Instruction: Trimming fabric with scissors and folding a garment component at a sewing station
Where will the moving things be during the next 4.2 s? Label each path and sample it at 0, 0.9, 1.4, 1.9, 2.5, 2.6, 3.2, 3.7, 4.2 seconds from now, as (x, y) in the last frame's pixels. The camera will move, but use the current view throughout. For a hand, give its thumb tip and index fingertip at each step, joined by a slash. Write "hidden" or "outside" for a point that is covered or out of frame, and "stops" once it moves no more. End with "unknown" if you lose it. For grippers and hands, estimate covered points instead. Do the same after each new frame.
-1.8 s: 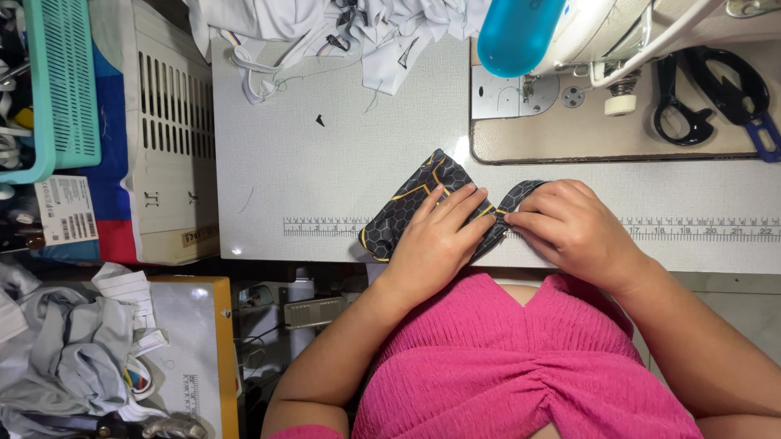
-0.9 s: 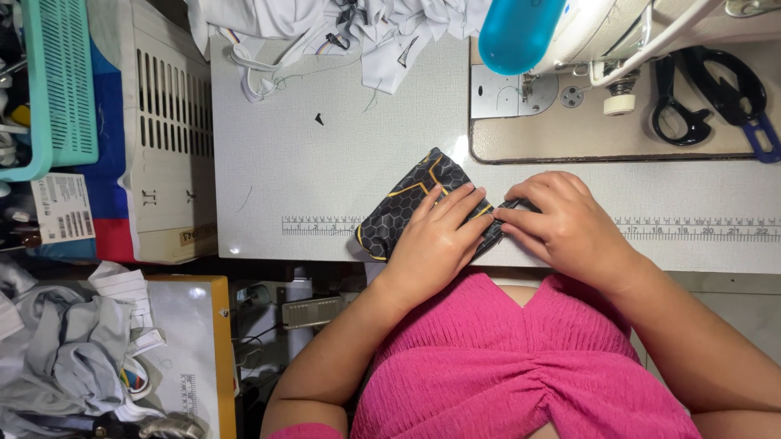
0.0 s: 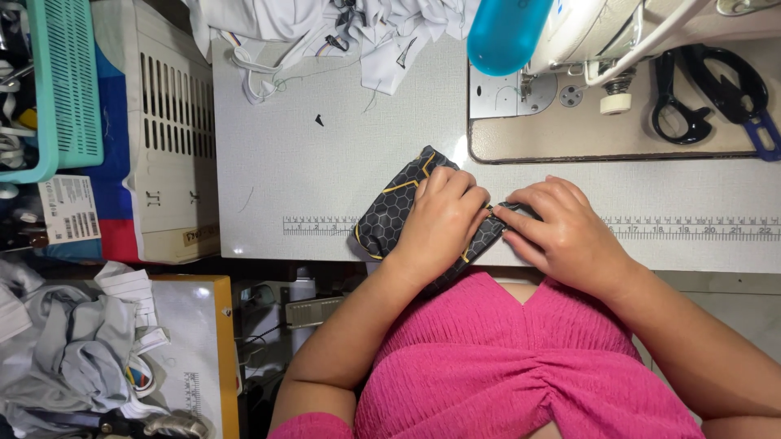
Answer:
black hexagon-print fabric loop strap: (517, 212) (513, 218) (515, 221) (532, 236) (532, 228) stops
right hand: (504, 232)/(498, 212) (506, 226)/(501, 216) (504, 234)/(499, 213) (528, 274)/(530, 208) (551, 258)/(560, 228) (546, 261)/(554, 232) (544, 253)/(535, 237) (530, 237)/(527, 215) (517, 209)/(513, 195)

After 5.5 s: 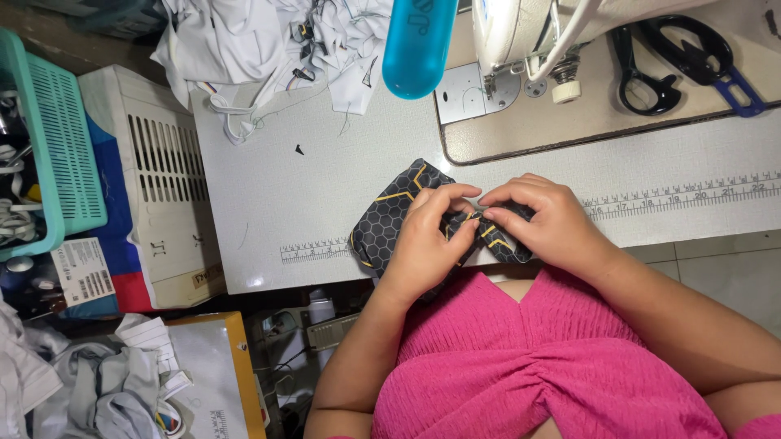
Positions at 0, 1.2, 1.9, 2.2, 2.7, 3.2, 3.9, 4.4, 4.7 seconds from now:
black hexagon-print fabric loop strap: (505, 235) (494, 244) (476, 235) (480, 225) (506, 189) (472, 231) (503, 233) stops
left hand: (475, 224)/(477, 191) (475, 221)/(474, 192) (459, 203)/(463, 196) (449, 197)/(454, 191) (448, 199)/(452, 195) (449, 200)/(454, 194) (436, 193)/(416, 151) (471, 231)/(459, 186) (472, 246)/(471, 209)
right hand: (489, 210)/(482, 206) (486, 226)/(482, 216) (482, 265)/(487, 199) (502, 248)/(489, 206) (538, 173)/(524, 148) (512, 188)/(497, 168) (494, 215)/(485, 180) stops

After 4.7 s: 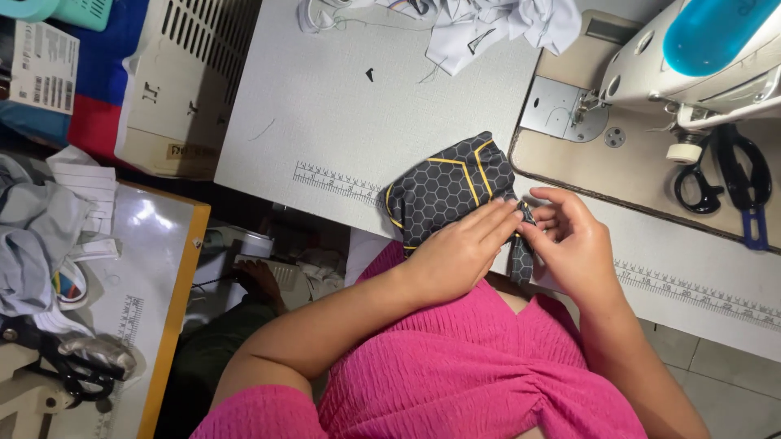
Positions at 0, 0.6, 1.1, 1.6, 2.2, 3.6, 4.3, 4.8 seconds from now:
black hexagon-print fabric pouch: (454, 195) (448, 184) (454, 183) stops
black hexagon-print fabric loop strap: (522, 249) (525, 251) (525, 249) (572, 240) (548, 230) (556, 242) (556, 232) (556, 236)
left hand: (500, 247)/(520, 213) (468, 186)/(494, 159) (496, 216)/(519, 191) (492, 222)/(513, 188) (491, 221)/(513, 187) (541, 214)/(543, 209) (533, 205)/(534, 202) (539, 213)/(539, 212)
right hand: (524, 226)/(536, 190) (525, 225)/(538, 192) (523, 226)/(537, 194) (570, 219)/(583, 198) (540, 216)/(530, 204) (559, 219)/(552, 217) (559, 214)/(545, 206) (562, 215)/(551, 208)

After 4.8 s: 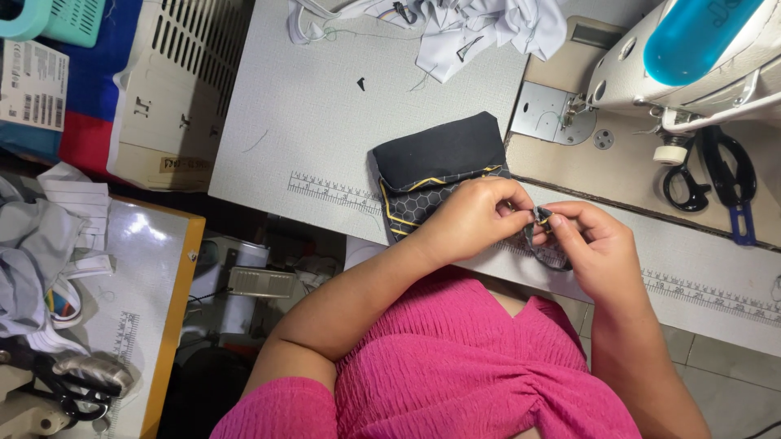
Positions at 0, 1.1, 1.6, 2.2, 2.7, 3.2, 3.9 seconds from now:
black hexagon-print fabric loop strap: (548, 239) (549, 226) (537, 230) (546, 248) (549, 242) (547, 221) (570, 207)
left hand: (531, 217)/(530, 216) (543, 219)/(549, 201) (539, 214)/(539, 194) (543, 219)/(541, 214) (535, 213)/(530, 206) (521, 206)/(526, 193) (517, 204)/(523, 196)
right hand: (553, 218)/(542, 212) (547, 235)/(571, 216) (521, 243)/(564, 209) (557, 226)/(557, 213) (546, 232)/(551, 203) (562, 228)/(571, 196) (580, 198)/(588, 181)

